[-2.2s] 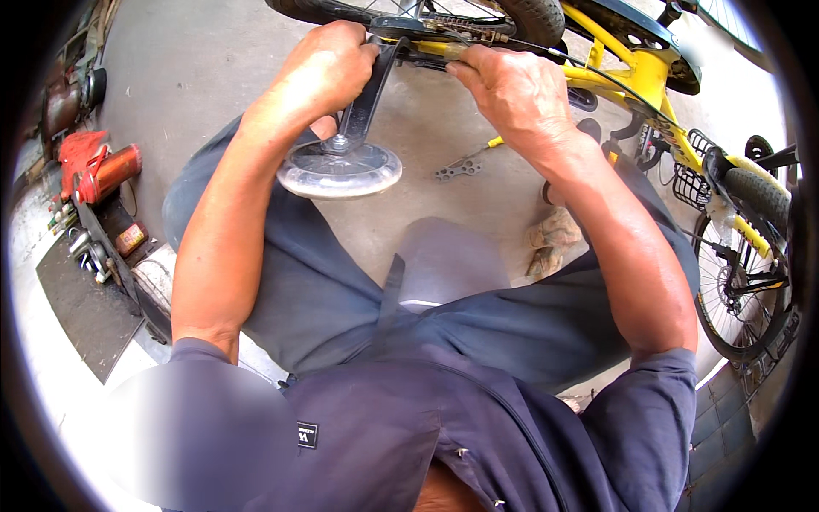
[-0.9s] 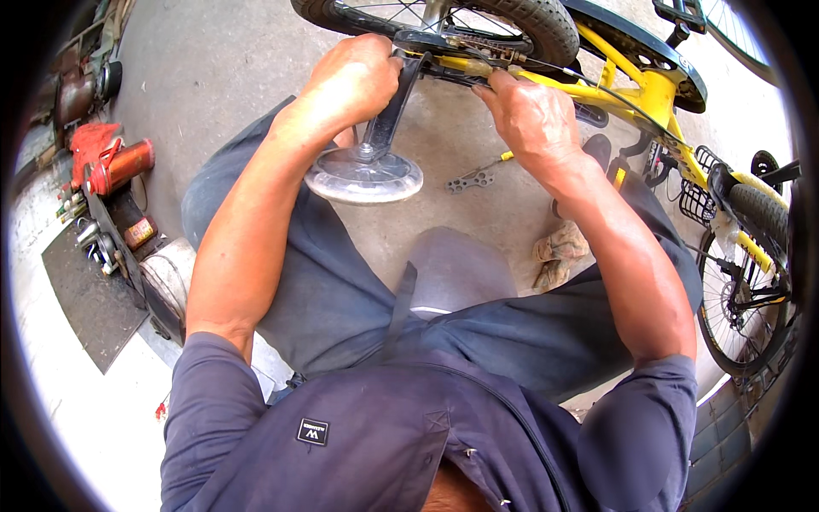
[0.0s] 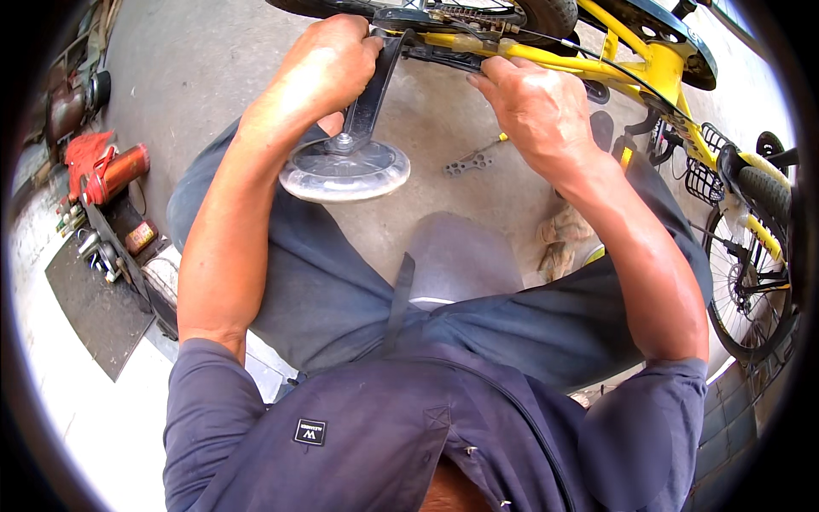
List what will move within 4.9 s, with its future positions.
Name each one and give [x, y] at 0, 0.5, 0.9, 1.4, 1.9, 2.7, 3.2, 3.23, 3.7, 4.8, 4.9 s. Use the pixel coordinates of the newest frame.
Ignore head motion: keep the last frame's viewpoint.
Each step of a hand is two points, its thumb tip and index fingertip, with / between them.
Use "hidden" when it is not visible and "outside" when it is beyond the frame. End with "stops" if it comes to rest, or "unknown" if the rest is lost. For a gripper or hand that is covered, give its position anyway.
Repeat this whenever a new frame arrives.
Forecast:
black open-ended wrench: [461, 65] [443, 57] [441, 57] [453, 59] [453, 58] [461, 60] [464, 84] [465, 84] [461, 68] [446, 57] [447, 57]
right hand: [481, 83]/[499, 83] [454, 72]/[479, 69] [461, 73]/[475, 71] [486, 80]/[486, 76] [486, 78]/[486, 73] [468, 75]/[490, 78] [475, 97]/[500, 101] [476, 97]/[500, 100] [493, 86]/[499, 86] [480, 69]/[480, 69] [483, 71]/[481, 70]

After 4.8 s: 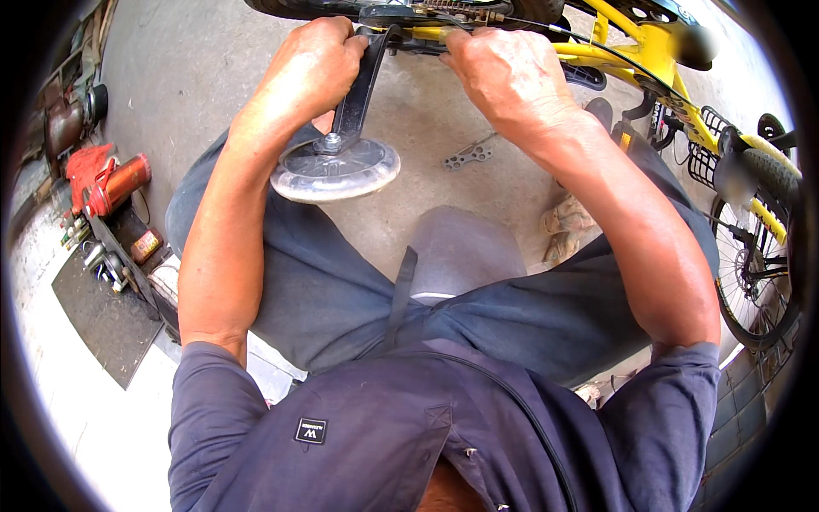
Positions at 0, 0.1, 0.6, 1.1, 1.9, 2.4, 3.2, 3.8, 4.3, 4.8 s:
black open-ended wrench: [435, 50] [436, 50] [451, 54] [449, 54] [446, 85] [456, 68] [446, 55] [451, 55] stops
right hand: [470, 60]/[470, 60] [473, 62]/[471, 61] [481, 68]/[480, 67] [465, 66]/[479, 67] [469, 95]/[481, 97] [473, 81]/[492, 82] [479, 74]/[477, 71] [479, 70]/[478, 66] [470, 70]/[476, 70] [461, 68]/[475, 67]

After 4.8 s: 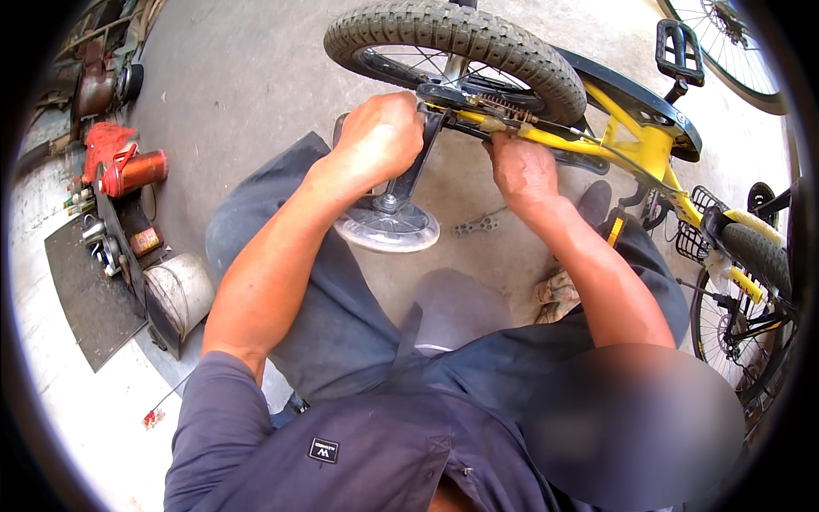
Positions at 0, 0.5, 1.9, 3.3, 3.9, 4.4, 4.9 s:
black open-ended wrench: [479, 134] [476, 137] hidden hidden [515, 250] stops
dirty beige rag: [555, 296] [555, 296] hidden [591, 329] outside [576, 447] [602, 65]
small bicycle rear wheel with black tire: [454, 64] [454, 64] [454, 64] [454, 64] [454, 64] [454, 64] [423, 50]
left hand: [418, 114]/[401, 122] [416, 110]/[400, 116] [231, 133]/[226, 124] [280, 139]/[279, 130] [450, 337]/[520, 215] [517, 165]/[524, 127] [582, 89]/[610, 46]
right hand: [487, 146]/[498, 147] [483, 152]/[494, 155] [663, 347]/[670, 336] [605, 310]/[605, 313] [667, 465]/[710, 433] [565, 218]/[574, 195] [579, 173]/[578, 160]

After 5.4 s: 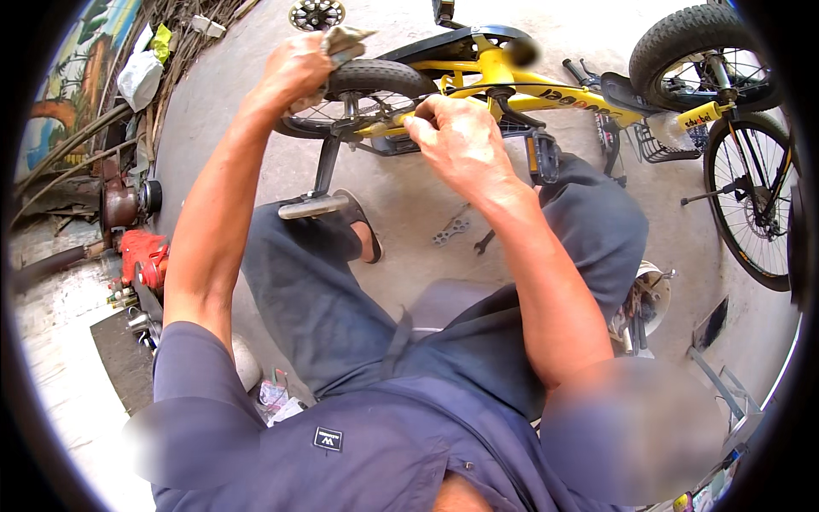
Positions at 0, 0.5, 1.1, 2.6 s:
dirty beige rag: [333, 54] [334, 55] [370, 56] [296, 153]
left hand: [322, 54]/[326, 46] [317, 62]/[324, 47] [364, 63]/[365, 39] [295, 132]/[299, 136]
right hand: [412, 121]/[425, 123] [414, 113]/[426, 110] [382, 84]/[390, 61] [391, 85]/[393, 51]

